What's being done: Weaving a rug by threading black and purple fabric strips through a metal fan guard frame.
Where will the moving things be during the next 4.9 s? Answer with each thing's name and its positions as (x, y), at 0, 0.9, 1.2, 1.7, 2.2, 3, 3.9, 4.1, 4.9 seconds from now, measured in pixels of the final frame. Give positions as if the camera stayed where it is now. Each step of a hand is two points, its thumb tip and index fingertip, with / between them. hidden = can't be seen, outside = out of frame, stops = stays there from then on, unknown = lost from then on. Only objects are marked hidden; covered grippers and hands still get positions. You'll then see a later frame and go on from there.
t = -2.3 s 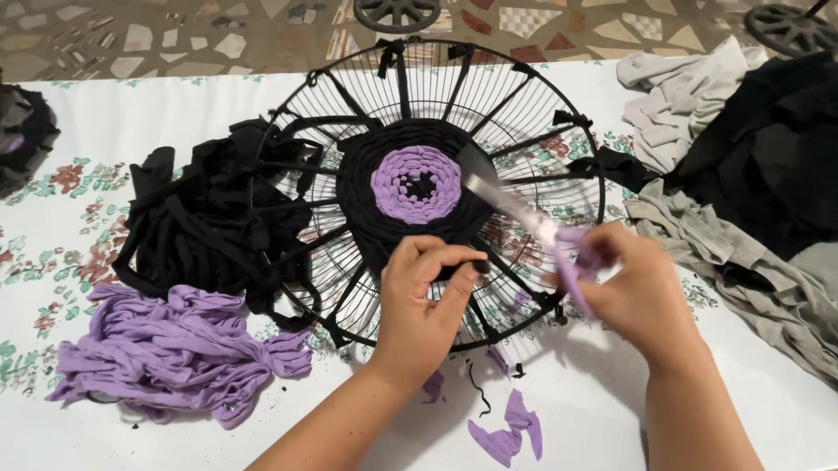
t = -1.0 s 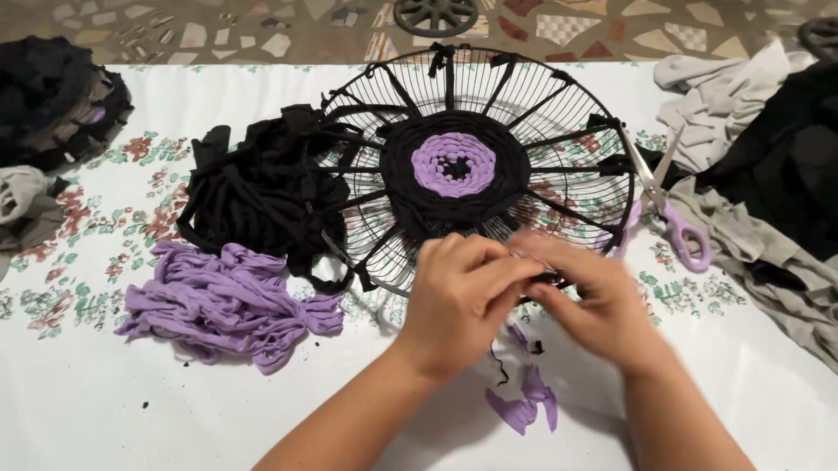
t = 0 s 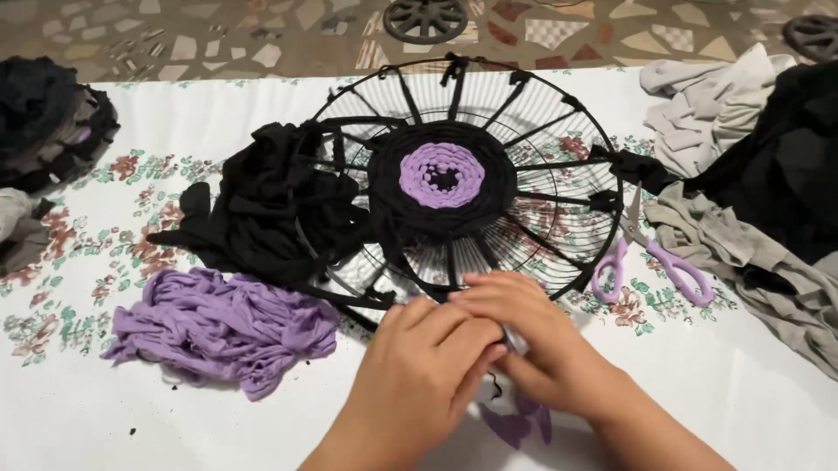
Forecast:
purple-handled scissors: (638, 242) (638, 242) (638, 242) (638, 242) (638, 242) (638, 242) (638, 242) (638, 242) (620, 219)
long black fabric strip: (360, 314) (533, 346) (569, 300) (521, 320) (484, 350) (520, 375) (521, 377) (521, 376) (531, 357)
left hand: (489, 358)/(485, 338) (530, 351)/(530, 330) (489, 329)/(498, 314) (506, 346)/(511, 316) (482, 320)/(462, 275) (492, 332)/(474, 306) (494, 328)/(474, 285) (498, 329)/(477, 281) (480, 306)/(454, 276)
right hand: (483, 357)/(462, 305) (577, 377)/(542, 279) (707, 286)/(684, 291) (542, 329)/(524, 304) (524, 387)/(500, 357) (514, 336)/(519, 318) (513, 328)/(508, 302) (518, 325)/(517, 313) (650, 233)/(642, 215)

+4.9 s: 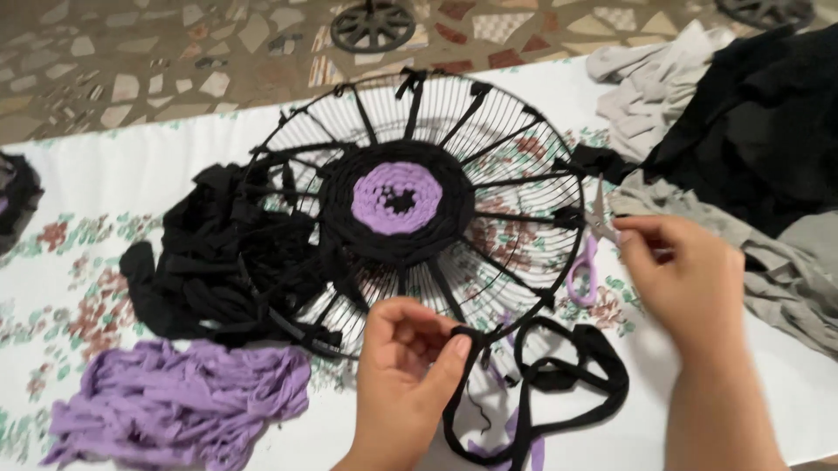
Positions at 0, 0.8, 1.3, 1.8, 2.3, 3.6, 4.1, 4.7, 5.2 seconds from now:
purple-handled scissors: (601, 233) (698, 173) (522, 304) (478, 322) (471, 326) (591, 252) (603, 257) stops
long black fabric strip: (528, 399) (525, 424) (516, 435) (477, 431) (479, 429) (526, 412) (535, 382) (517, 383) (510, 376)
left hand: (465, 347)/(433, 317) (425, 321)/(402, 297) (401, 312)/(371, 292) (394, 311)/(362, 301) (400, 308)/(363, 304) (451, 335)/(418, 332) (431, 351)/(431, 324) (456, 334)/(449, 322) (451, 323)/(444, 321)
right hand: (632, 237)/(621, 218) (658, 210)/(655, 219) (660, 319)/(535, 316) (511, 400)/(514, 325) (504, 401)/(507, 315) (604, 235)/(597, 218) (527, 277)/(500, 276) (479, 314)/(476, 303) (476, 313)/(469, 307)

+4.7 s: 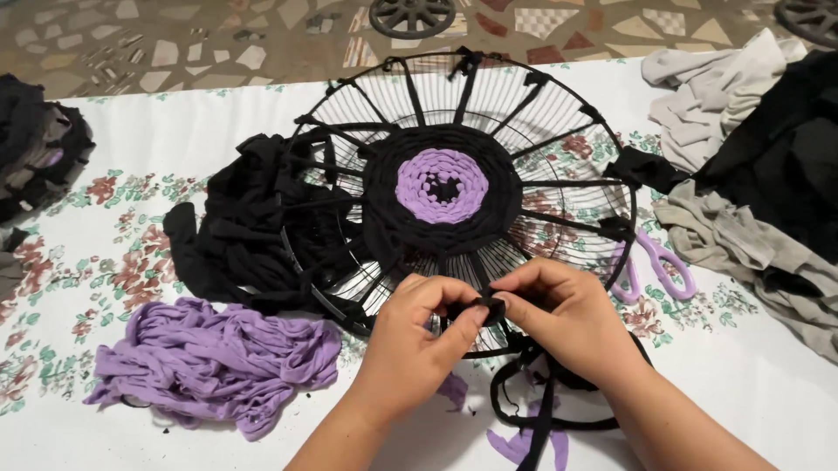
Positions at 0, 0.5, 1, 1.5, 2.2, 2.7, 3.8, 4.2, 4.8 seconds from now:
long black fabric strip: (537, 373) (531, 365) (530, 363) (526, 362) (522, 364) (521, 362) (523, 357) (522, 364) (526, 352)
left hand: (482, 318)/(475, 305) (476, 307)/(469, 304) (486, 310)/(475, 297) (489, 318)/(480, 294) (479, 317)/(466, 306) (467, 301)/(462, 303) (473, 293)/(468, 289) (472, 302)/(469, 304) (471, 293)/(475, 293)
right hand: (502, 302)/(500, 291) (499, 301)/(493, 294) (511, 306)/(504, 309) (507, 304)/(501, 306) (499, 296)/(492, 303) (492, 311)/(483, 312) (522, 292)/(518, 285) (487, 308)/(485, 292) (511, 279)/(504, 270)

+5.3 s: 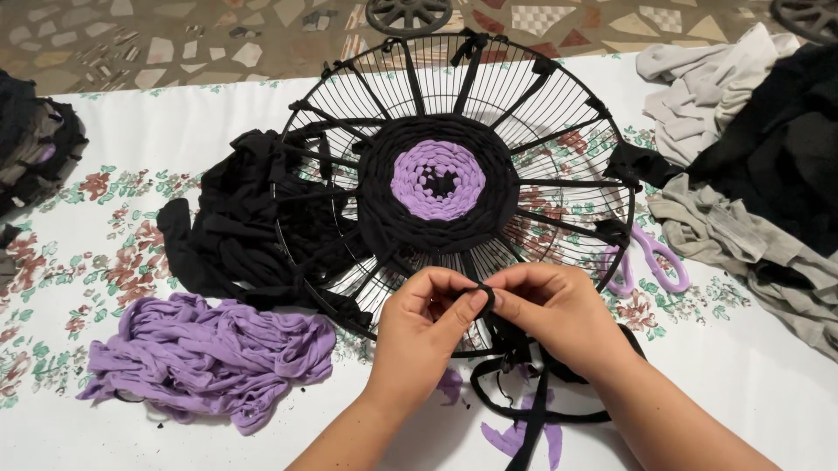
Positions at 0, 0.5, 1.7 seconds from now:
left hand: (480, 297)/(474, 295) (460, 283)/(466, 281) (478, 302)/(475, 302)
right hand: (494, 297)/(487, 290) (497, 300)/(492, 300) (488, 317)/(484, 303)

